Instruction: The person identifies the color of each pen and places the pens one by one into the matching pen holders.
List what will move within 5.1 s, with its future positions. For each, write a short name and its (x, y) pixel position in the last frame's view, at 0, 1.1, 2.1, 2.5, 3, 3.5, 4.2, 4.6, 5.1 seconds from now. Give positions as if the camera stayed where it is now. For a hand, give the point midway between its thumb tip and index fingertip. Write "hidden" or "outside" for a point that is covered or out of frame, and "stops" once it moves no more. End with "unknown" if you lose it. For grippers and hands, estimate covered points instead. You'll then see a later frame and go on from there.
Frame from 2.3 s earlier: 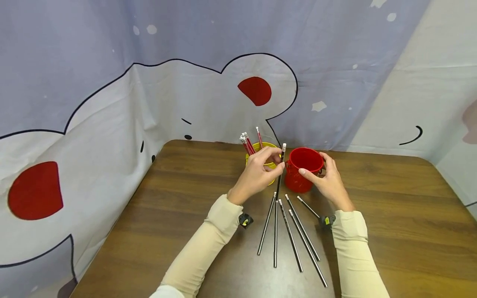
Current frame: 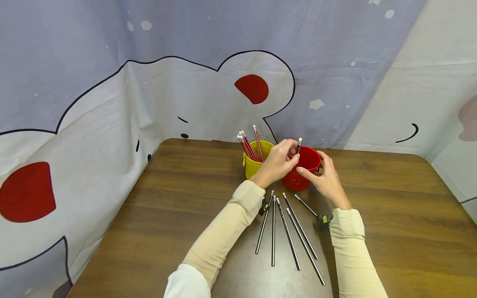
black pencil with white eraser: (265, 223) (265, 223) (265, 223) (264, 223) (261, 225) (265, 219) (272, 202) (275, 195) (275, 186)
left hand: (297, 151) (293, 158) (269, 197) (265, 205) (268, 209) (268, 203) (273, 186) (276, 181) (275, 178)

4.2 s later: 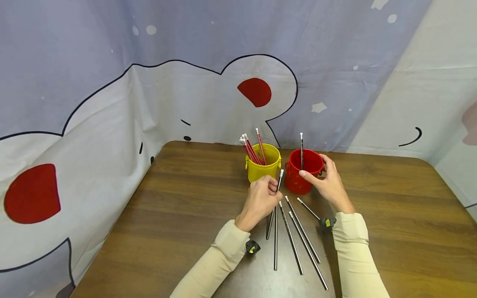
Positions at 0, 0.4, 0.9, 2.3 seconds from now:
black pencil with white eraser: (274, 205) (277, 197) (278, 188) (296, 155)
left hand: (276, 189) (278, 184) (278, 181) (297, 146)

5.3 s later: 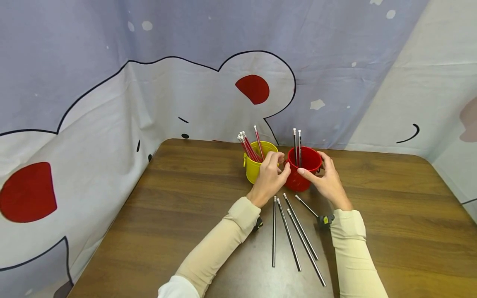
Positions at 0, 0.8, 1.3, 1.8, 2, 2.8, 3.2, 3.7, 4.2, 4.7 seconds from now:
black pencil with white eraser: (274, 232) (274, 232) (274, 233) (271, 232) (270, 232) (268, 215) (274, 200) (279, 189) (278, 189) (279, 173)
left hand: (286, 162) (274, 202) (272, 215) (271, 216) (272, 215) (273, 197) (275, 185) (279, 180) (278, 179) (279, 164)

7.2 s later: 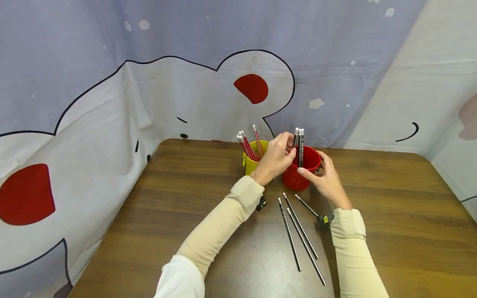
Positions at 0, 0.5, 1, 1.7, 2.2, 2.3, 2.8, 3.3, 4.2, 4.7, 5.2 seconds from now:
black pencil with white eraser: (289, 234) (289, 234) (289, 234) (289, 234) (281, 237) (282, 237) (281, 237) (280, 232) (284, 212) (284, 199) (285, 191)
left hand: (293, 144) (291, 154) (287, 164) (282, 204) (281, 214) (281, 214) (281, 214) (282, 209) (284, 189) (285, 180) (287, 178)

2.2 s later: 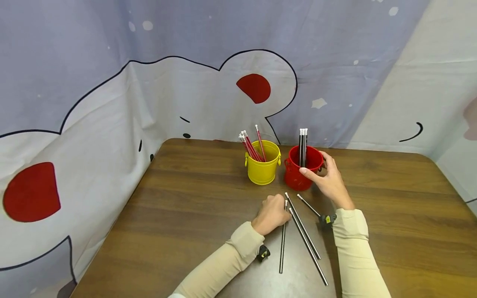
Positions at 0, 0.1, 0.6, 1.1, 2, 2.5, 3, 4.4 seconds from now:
black pencil with white eraser: (283, 237) (284, 237) (283, 237) (282, 232) (286, 211) (286, 198) (287, 190) (288, 159)
left hand: (283, 214) (282, 213) (283, 213) (284, 209) (286, 188) (287, 180) (289, 178) (290, 146)

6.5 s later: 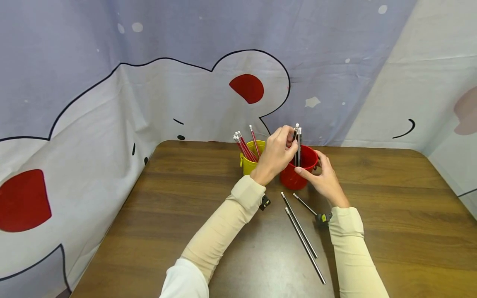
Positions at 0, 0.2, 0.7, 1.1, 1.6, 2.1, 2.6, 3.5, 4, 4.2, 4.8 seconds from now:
black pencil with white eraser: (306, 246) (306, 246) (306, 246) (306, 246) (306, 246) (306, 246) (302, 246) (274, 236) (277, 227) (279, 222) (287, 199)
left hand: (293, 138) (292, 144) (290, 149) (287, 157) (283, 185) (287, 212) (287, 216) (280, 208) (281, 201) (282, 196) (288, 179)

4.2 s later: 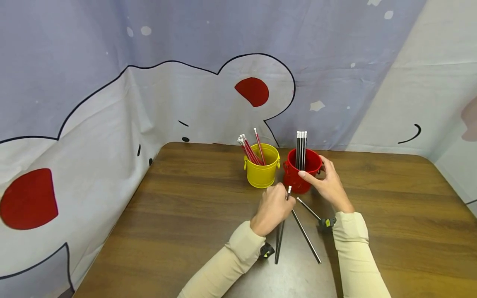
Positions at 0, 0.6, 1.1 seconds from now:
black pencil with white eraser: (283, 225) (291, 202) (291, 193)
left hand: (286, 199) (292, 182) (294, 179)

